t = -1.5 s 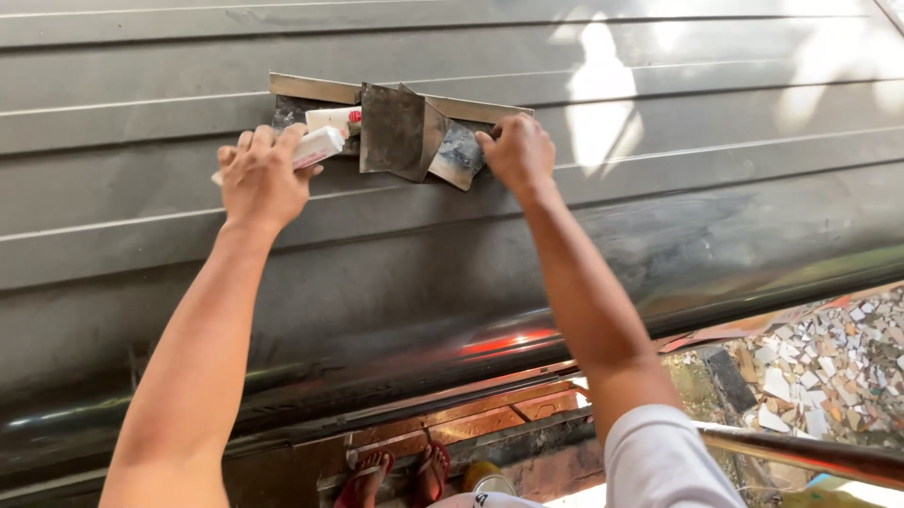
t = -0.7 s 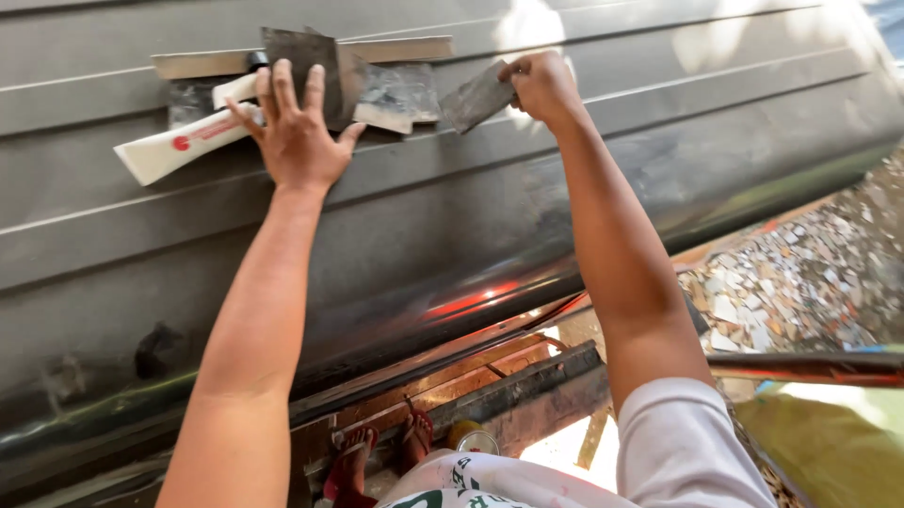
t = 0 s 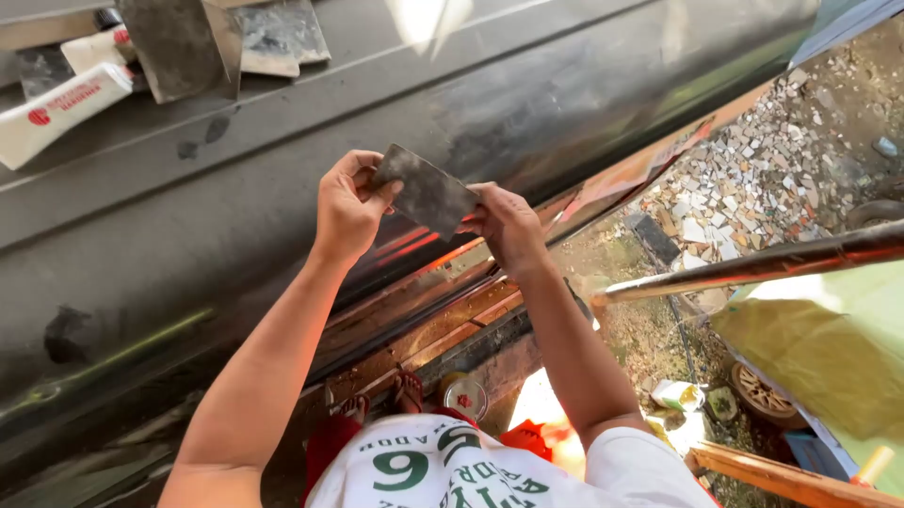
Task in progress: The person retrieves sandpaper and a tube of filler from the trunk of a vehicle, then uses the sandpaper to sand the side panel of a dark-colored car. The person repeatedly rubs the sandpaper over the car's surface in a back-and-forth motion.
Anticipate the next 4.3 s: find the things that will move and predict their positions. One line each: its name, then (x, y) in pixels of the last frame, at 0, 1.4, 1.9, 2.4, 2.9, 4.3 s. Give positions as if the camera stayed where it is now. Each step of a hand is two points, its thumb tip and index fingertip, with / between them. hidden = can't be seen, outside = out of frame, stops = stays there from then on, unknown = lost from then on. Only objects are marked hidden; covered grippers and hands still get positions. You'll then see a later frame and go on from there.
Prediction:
small gray sandpaper piece: (425, 190) (533, 155) (600, 123) hidden hidden (589, 125)
left hand: (404, 188)/(393, 161) (372, 169)/(347, 144) (373, 170)/(351, 150) (383, 164)/(358, 151) (381, 157)/(358, 144) (329, 174)/(308, 156)
right hand: (477, 194)/(461, 194) (535, 135)/(558, 100) (570, 133)/(598, 112) (569, 141)/(596, 124) unknown

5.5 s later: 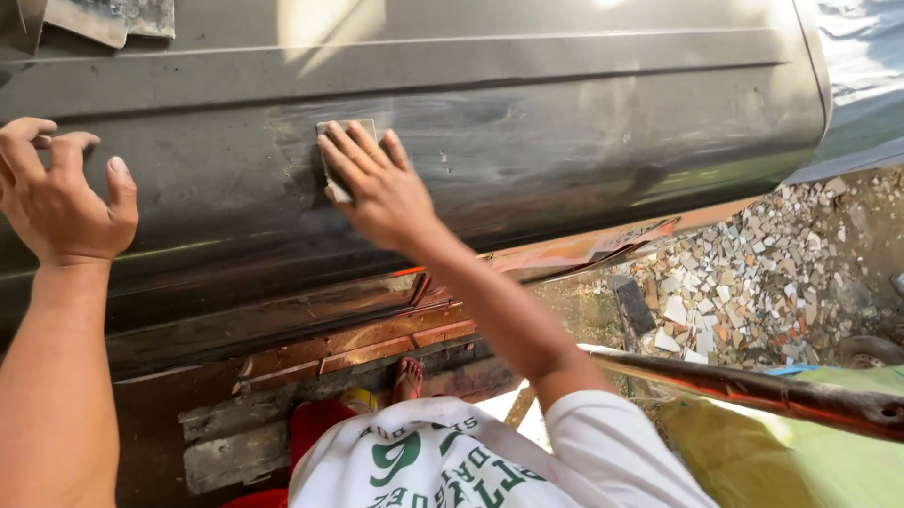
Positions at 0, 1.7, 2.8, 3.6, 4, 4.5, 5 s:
small gray sandpaper piece: (343, 155) (398, 202) (286, 181) (260, 169) (346, 154) (306, 150) (298, 133)
left hand: (108, 162)/(85, 145) (77, 156)/(60, 140) (78, 161)/(63, 150) (83, 157)/(53, 142) (67, 151)/(41, 140) (64, 157)/(34, 144) (60, 158)/(24, 145)
right hand: (360, 178)/(360, 127) (392, 209)/(394, 163) (288, 206)/(265, 145) (273, 188)/(250, 141) (335, 165)/(324, 115) (313, 172)/(285, 125) (323, 160)/(293, 122)

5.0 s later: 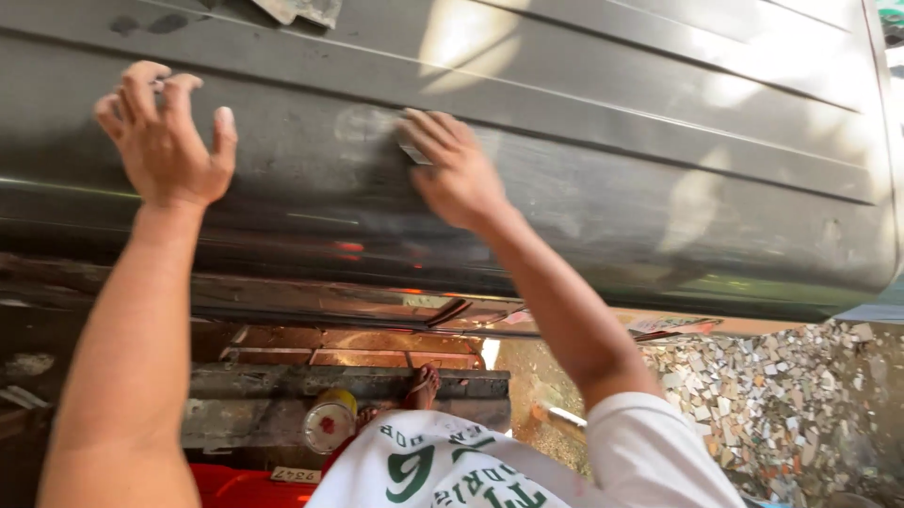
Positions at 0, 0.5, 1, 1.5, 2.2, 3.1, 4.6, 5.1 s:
small gray sandpaper piece: (418, 141) (398, 163) (455, 166) (511, 157) (442, 161) (552, 225) (648, 271) (554, 247)
right hand: (431, 171)/(418, 130) (409, 194)/(396, 142) (461, 187)/(451, 141) (511, 196)/(498, 154) (449, 180)/(436, 129) (519, 236)/(540, 197) (597, 265)/(635, 252) (583, 247)/(617, 225)

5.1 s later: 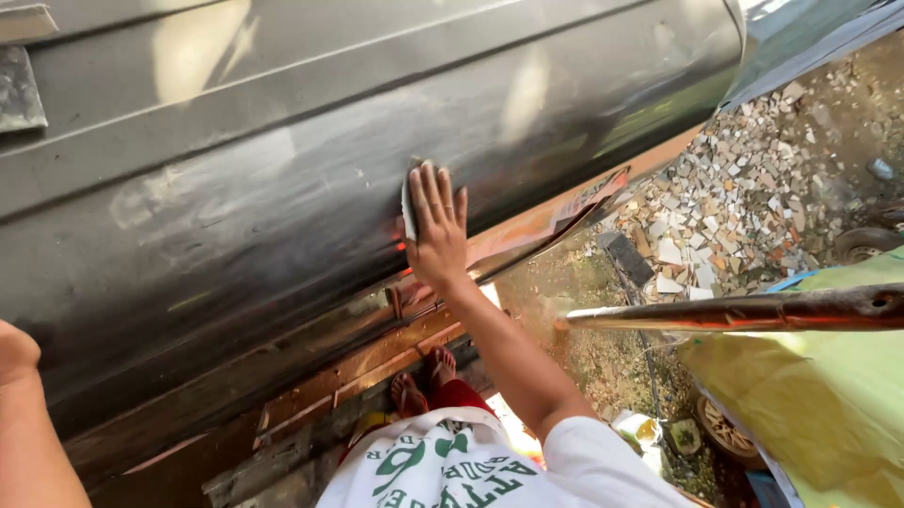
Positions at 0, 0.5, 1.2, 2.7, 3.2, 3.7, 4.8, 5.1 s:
small gray sandpaper piece: (415, 203) (427, 173) (297, 255) (683, 81) (629, 57) (689, 2) (647, 19) (694, 4)
right hand: (441, 187)/(456, 150) (428, 185)/(432, 131) (325, 257)/(299, 209) (667, 88)/(682, 53) (647, 56)/(649, 15) (665, 33)/outside (630, 27)/(648, 2) (662, 14)/outside

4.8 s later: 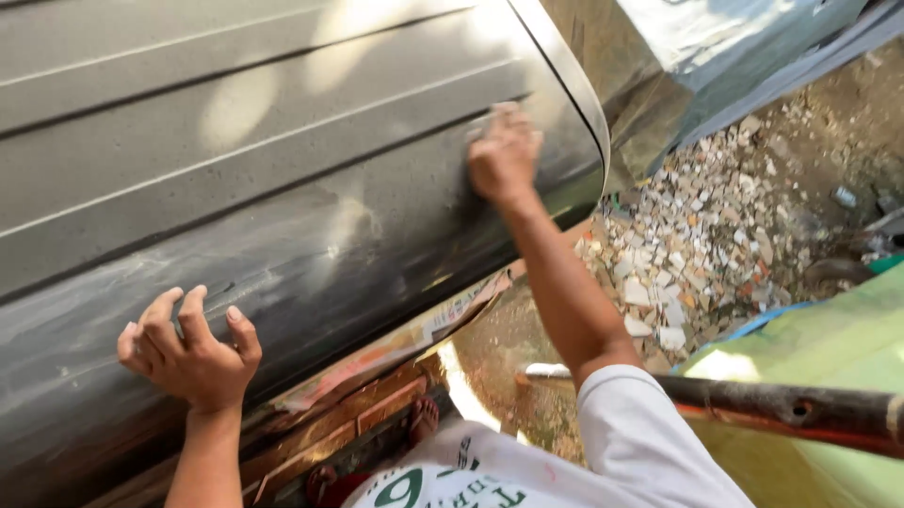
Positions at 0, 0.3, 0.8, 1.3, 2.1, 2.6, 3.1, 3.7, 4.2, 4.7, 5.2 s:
small gray sandpaper piece: (487, 131) (539, 114) (477, 174) (568, 149) (553, 173) (442, 238) (440, 218) (393, 186) (431, 160) (490, 128) (416, 173)
right hand: (468, 142)/(489, 112) (504, 126)/(518, 96) (489, 171)/(500, 129) (532, 165)/(556, 132) (510, 193)/(538, 162) (461, 224)/(477, 188) (458, 218)/(452, 171) (414, 188)/(412, 148) (430, 167)/(433, 138) (460, 150)/(462, 123) (444, 171)/(443, 132)

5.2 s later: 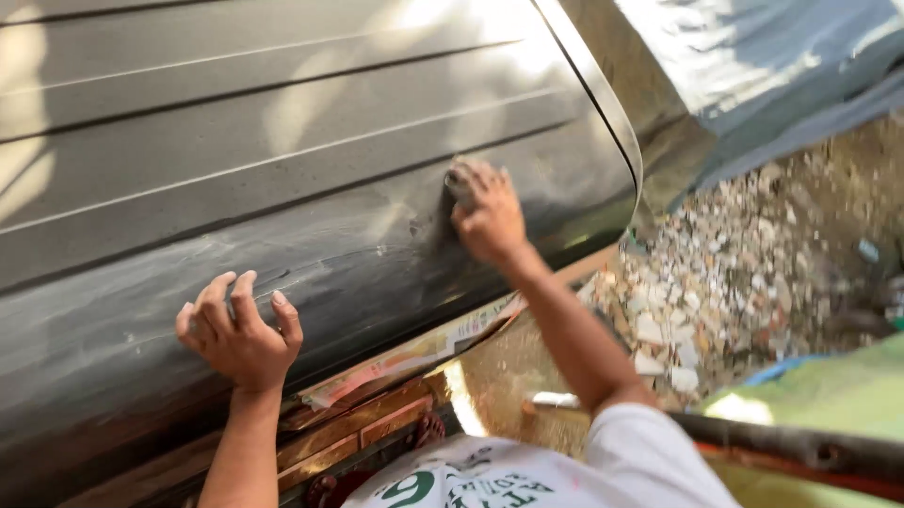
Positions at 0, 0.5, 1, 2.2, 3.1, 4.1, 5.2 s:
small gray sandpaper piece: (460, 186) (582, 135) (513, 174) (551, 194) (573, 183) (470, 208) (517, 217)
right hand: (487, 187)/(489, 151) (551, 146)/(567, 122) (530, 168)/(543, 135) (537, 188)/(538, 159) (545, 199)/(547, 166) (488, 211)/(492, 169) (537, 218)/(545, 180)

